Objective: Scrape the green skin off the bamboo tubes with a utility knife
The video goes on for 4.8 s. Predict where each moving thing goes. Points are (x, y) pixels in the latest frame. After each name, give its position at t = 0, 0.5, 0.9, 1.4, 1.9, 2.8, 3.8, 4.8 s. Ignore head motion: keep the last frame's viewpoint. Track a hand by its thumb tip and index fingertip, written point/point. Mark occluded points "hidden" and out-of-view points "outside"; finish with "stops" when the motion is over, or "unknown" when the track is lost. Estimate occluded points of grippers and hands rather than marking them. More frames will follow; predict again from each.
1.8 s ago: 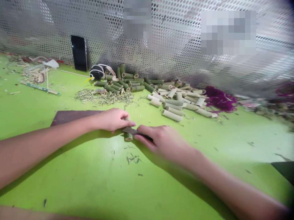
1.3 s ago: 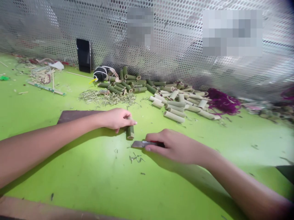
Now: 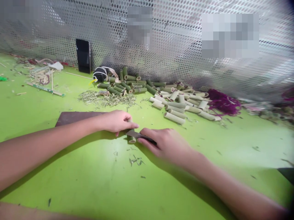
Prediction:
utility knife: (142, 137) (141, 136) (151, 137) (142, 135) (147, 149) (145, 142) (141, 135) (145, 139)
right hand: (138, 138)/(140, 143) (139, 139)/(139, 143) (145, 138)/(149, 144) (140, 137)/(142, 141) (143, 148)/(147, 155) (140, 143)/(146, 149) (138, 137)/(140, 140) (140, 141)/(147, 147)

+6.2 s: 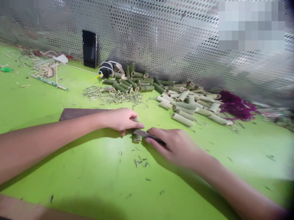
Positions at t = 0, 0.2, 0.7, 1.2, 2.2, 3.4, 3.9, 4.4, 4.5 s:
utility knife: (149, 136) (148, 136) (150, 149) (147, 135) (147, 135) (149, 135) (150, 138) (149, 134) (148, 134)
right hand: (147, 138)/(147, 142) (145, 138)/(145, 141) (146, 148)/(149, 155) (145, 137)/(147, 140) (146, 137)/(146, 140) (147, 136)/(146, 139) (146, 139)/(148, 144) (146, 136)/(147, 138) (146, 135)/(146, 138)

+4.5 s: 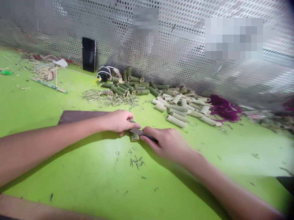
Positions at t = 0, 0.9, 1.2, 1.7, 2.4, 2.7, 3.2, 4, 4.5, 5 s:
utility knife: (144, 134) (148, 135) (144, 134) (148, 145) (145, 135) (144, 134) (153, 146) (150, 141) (143, 136) (144, 148)
right hand: (142, 136)/(142, 138) (146, 136)/(147, 138) (142, 135)/(145, 139) (145, 146)/(149, 153) (143, 136)/(144, 140) (142, 136)/(144, 140) (149, 147)/(153, 155) (146, 141)/(146, 145) (140, 137)/(142, 140) (141, 147)/(144, 153)

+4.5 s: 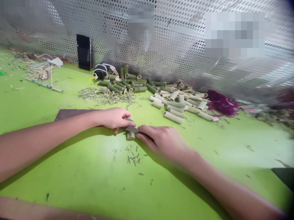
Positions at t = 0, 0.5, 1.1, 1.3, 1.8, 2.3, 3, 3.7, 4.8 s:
utility knife: (140, 133) (141, 146) (139, 133) (138, 132) (145, 136) (138, 133) (139, 135) (140, 137) (148, 142)
right hand: (137, 135)/(139, 138) (138, 145)/(142, 151) (136, 135)/(139, 138) (137, 134)/(139, 138) (141, 140)/(142, 145) (136, 135)/(138, 139) (137, 137)/(139, 143) (137, 141)/(140, 147) (143, 142)/(146, 149)

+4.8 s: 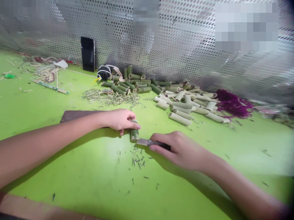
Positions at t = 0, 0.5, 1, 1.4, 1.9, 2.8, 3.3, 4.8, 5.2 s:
utility knife: (153, 144) (145, 134) (153, 136) (146, 135) (146, 136) (150, 145) (144, 135) (145, 134) (148, 137)
right hand: (148, 144)/(151, 151) (142, 136)/(143, 140) (148, 138)/(150, 143) (143, 137)/(145, 141) (143, 137)/(144, 143) (145, 146)/(150, 152) (143, 137)/(144, 140) (144, 136)/(147, 141) (145, 140)/(147, 147)

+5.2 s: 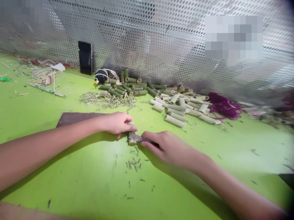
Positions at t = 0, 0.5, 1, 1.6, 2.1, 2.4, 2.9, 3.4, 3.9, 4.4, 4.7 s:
utility knife: (145, 140) (141, 138) (151, 142) (141, 137) (151, 144) (140, 139) (141, 142) (143, 142) (139, 140) (148, 154) (139, 140)
left hand: (142, 134)/(129, 130) (141, 134)/(128, 131) (141, 134)/(129, 131) (137, 132)/(130, 131) (137, 132)/(128, 131) (138, 137)/(125, 134) (142, 139)/(127, 134) (139, 139)/(125, 133) (140, 138)/(126, 133) stops
right hand: (141, 142)/(144, 150) (140, 139)/(140, 143) (146, 143)/(150, 149) (140, 139)/(141, 143) (146, 145)/(148, 152) (138, 142)/(139, 145) (138, 143)/(140, 148) (141, 144)/(142, 149) (138, 143)/(139, 147) (141, 151)/(147, 160) (139, 143)/(139, 146)

